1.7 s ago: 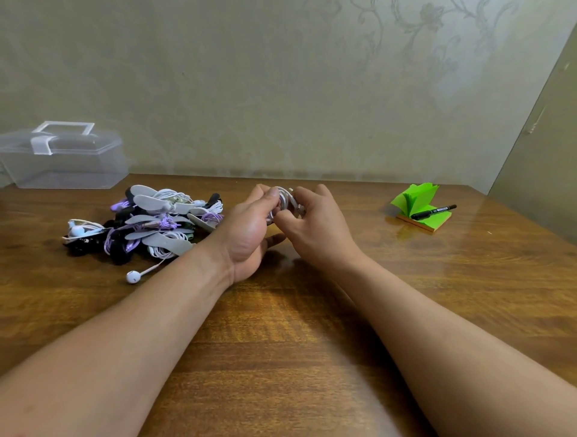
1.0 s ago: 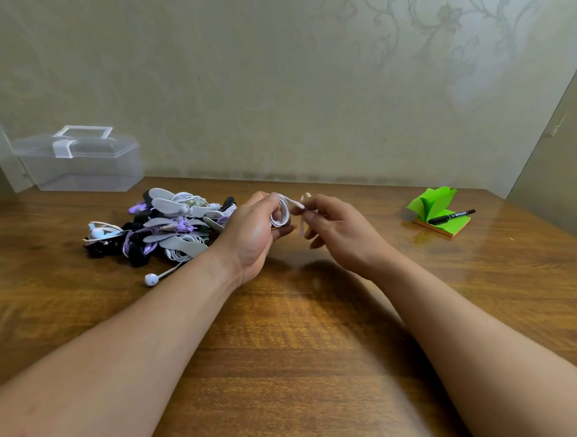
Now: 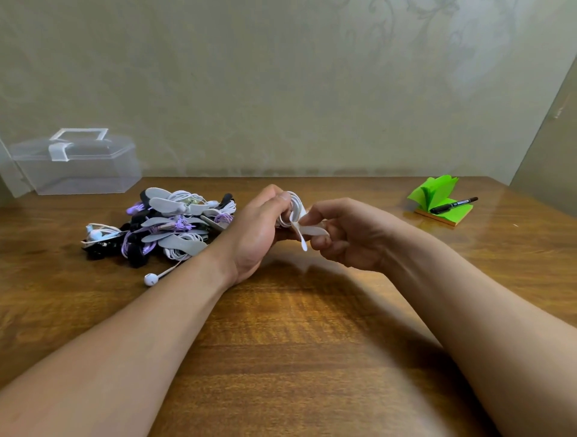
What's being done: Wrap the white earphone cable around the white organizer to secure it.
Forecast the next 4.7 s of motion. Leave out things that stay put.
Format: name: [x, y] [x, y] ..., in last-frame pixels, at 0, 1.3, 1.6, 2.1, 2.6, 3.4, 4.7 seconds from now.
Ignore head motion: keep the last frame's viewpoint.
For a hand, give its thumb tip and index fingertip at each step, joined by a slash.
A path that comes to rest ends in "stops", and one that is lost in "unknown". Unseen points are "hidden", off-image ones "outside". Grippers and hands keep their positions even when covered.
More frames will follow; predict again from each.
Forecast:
white earphones with coiled cable: [292, 210] [303, 188] [300, 195] [286, 216] [285, 222] [286, 216] [291, 222]
white cable organizer: [312, 231] [314, 186] [309, 196] [302, 211] [301, 201] [302, 198] [300, 207]
left hand: [287, 196]/[289, 210] [305, 193]/[302, 195] [307, 201]/[298, 208] [288, 204]/[297, 209] [293, 207]/[302, 214] [295, 199]/[307, 201] [283, 201]/[293, 219]
right hand: [303, 224]/[298, 225] [311, 195]/[310, 183] [309, 200]/[306, 200] [292, 222]/[292, 199] [288, 209]/[296, 203] [302, 200]/[300, 201] [292, 214]/[298, 215]

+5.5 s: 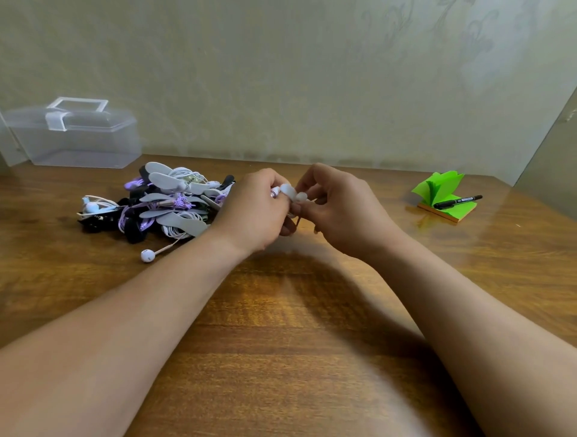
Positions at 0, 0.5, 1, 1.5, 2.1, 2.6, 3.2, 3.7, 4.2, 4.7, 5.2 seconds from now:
white earphones with coiled cable: [283, 196] [299, 194] [292, 201] [299, 192] [298, 201] [301, 200] [302, 210] [296, 216] [292, 209] [296, 204] [290, 205]
white cable organizer: [294, 194] [311, 181] [295, 188] [297, 180] [295, 188] [313, 195] [314, 200] [306, 200] [301, 196] [311, 194] [301, 192]
left hand: [282, 191]/[292, 194] [291, 178]/[315, 187] [283, 178]/[285, 162] [287, 186]/[307, 184] [309, 194]/[306, 199] [306, 197]/[308, 201] [314, 220]/[313, 219] [311, 193]/[311, 210] [302, 189]/[308, 206] [304, 196]/[306, 205] [293, 179]/[301, 199]
right hand: [292, 203]/[302, 195] [311, 186]/[306, 176] [298, 186]/[299, 187] [309, 185]/[302, 185] [311, 188]/[299, 185] [322, 197]/[307, 186] [322, 199]/[308, 193] [318, 201]/[312, 177] [319, 199]/[313, 183] [332, 189]/[322, 168] [310, 204]/[310, 193]

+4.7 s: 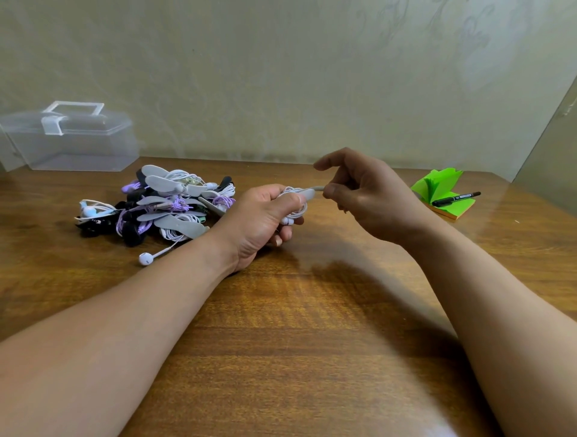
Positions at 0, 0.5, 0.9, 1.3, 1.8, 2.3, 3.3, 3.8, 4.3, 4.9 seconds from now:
white earphones with coiled cable: [293, 205] [287, 205] [284, 209] [287, 210] [286, 216] [292, 208] [303, 220] [301, 222] [291, 199] [253, 178]
white cable organizer: [308, 194] [298, 193] [294, 192] [295, 193] [293, 197] [291, 202] [313, 228] [312, 231] [304, 206] hidden
left hand: [302, 197]/[304, 205] [290, 179]/[299, 199] [287, 187]/[300, 200] [288, 185]/[301, 204] [289, 183]/[296, 208] [301, 198]/[301, 217] [307, 228]/[306, 229] [303, 228]/[305, 211] [297, 207]/[288, 191] [264, 184]/[259, 167]
right hand: [329, 189]/[319, 168] [307, 204]/[307, 194] [302, 210]/[305, 203] [303, 210]/[297, 206] [303, 198]/[294, 200] [306, 197]/[302, 197] [319, 211]/[318, 210] [311, 216]/[306, 219] [305, 194]/[302, 195] [287, 189]/[286, 206]

